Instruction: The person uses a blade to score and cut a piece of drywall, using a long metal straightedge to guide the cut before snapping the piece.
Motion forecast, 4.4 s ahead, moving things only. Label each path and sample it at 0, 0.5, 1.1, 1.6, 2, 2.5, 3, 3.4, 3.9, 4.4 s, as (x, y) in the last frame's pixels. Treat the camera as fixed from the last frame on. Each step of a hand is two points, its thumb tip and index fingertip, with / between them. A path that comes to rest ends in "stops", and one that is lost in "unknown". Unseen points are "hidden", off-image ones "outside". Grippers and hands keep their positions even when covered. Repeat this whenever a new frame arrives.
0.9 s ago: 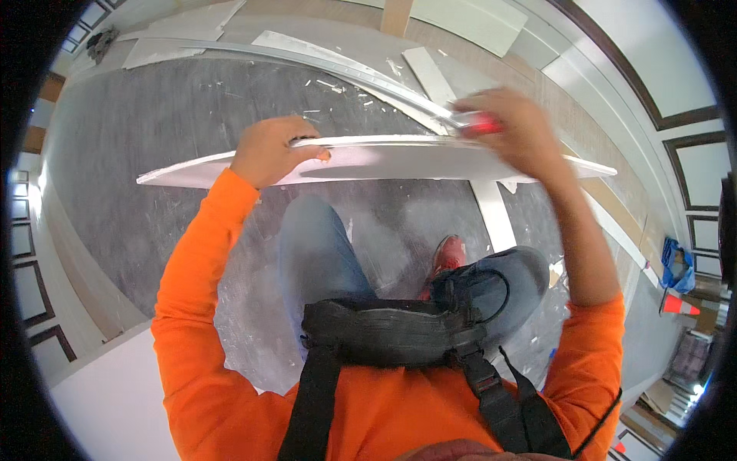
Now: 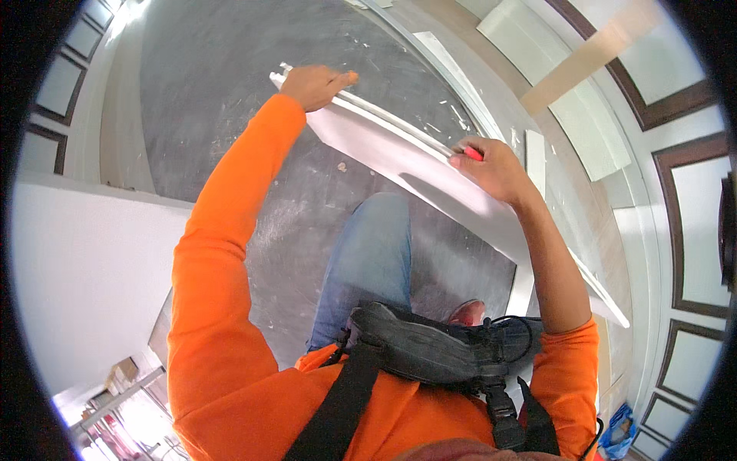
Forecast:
white drywall panel: (432, 179) (420, 163) (408, 161) (413, 154) (413, 169) (373, 160) (409, 167) (415, 154) (390, 153) (398, 157)
red utility knife: (472, 153) (470, 146) (477, 148) (456, 100) (311, 115) (292, 106) (350, 108) (405, 77) (338, 78) (330, 58)
narrow drywall offcut strip: (397, 121) (381, 100) (372, 94) (382, 85) (392, 76) (391, 79) (353, 66) (369, 80) (357, 100) (369, 99)
left hand: (352, 79)/(340, 83) (283, 66)/(276, 66) (284, 65)/(280, 67) (271, 66)/(295, 71) (281, 67)/(309, 73) (281, 77)/(310, 81) (279, 65)/(298, 73) (292, 34)/(310, 49) (257, 55)/(288, 51) (276, 60)/(295, 63)
right hand: (457, 162)/(466, 160) (455, 148)/(465, 148) (460, 150)/(470, 145) (430, 106)/(446, 93) (274, 98)/(291, 96) (266, 81)/(268, 82) (325, 69)/(328, 75) (377, 86)/(397, 82) (298, 78)/(318, 73) (309, 53)/(323, 50)

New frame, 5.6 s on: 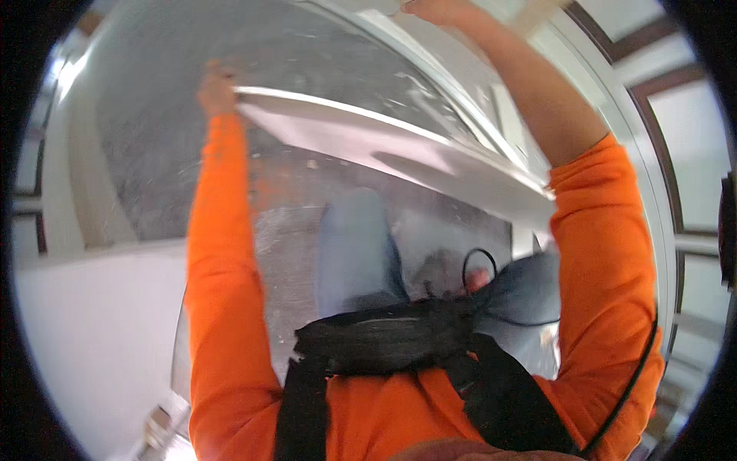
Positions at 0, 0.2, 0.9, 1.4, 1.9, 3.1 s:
white drywall panel: (397, 148) (440, 160) (489, 180) (498, 191) (503, 190) (534, 207)
red utility knife: (468, 82) (498, 92) (622, 144) (553, 172) (612, 148) (595, 231)
narrow drywall offcut strip: (472, 109) (510, 144) (533, 108) hidden hidden hidden
left hand: (230, 68)/(233, 70) (293, 71)/(294, 75) (447, 149)/(426, 113) (435, 146)/(415, 114) (427, 143)/(409, 114) (490, 165)/(480, 147)
right hand: (402, 7)/(408, 9) (472, 97)/(488, 111) (634, 97)/(631, 96) (550, 185)/(550, 169) (611, 161)/(613, 156) (600, 244)/(602, 245)

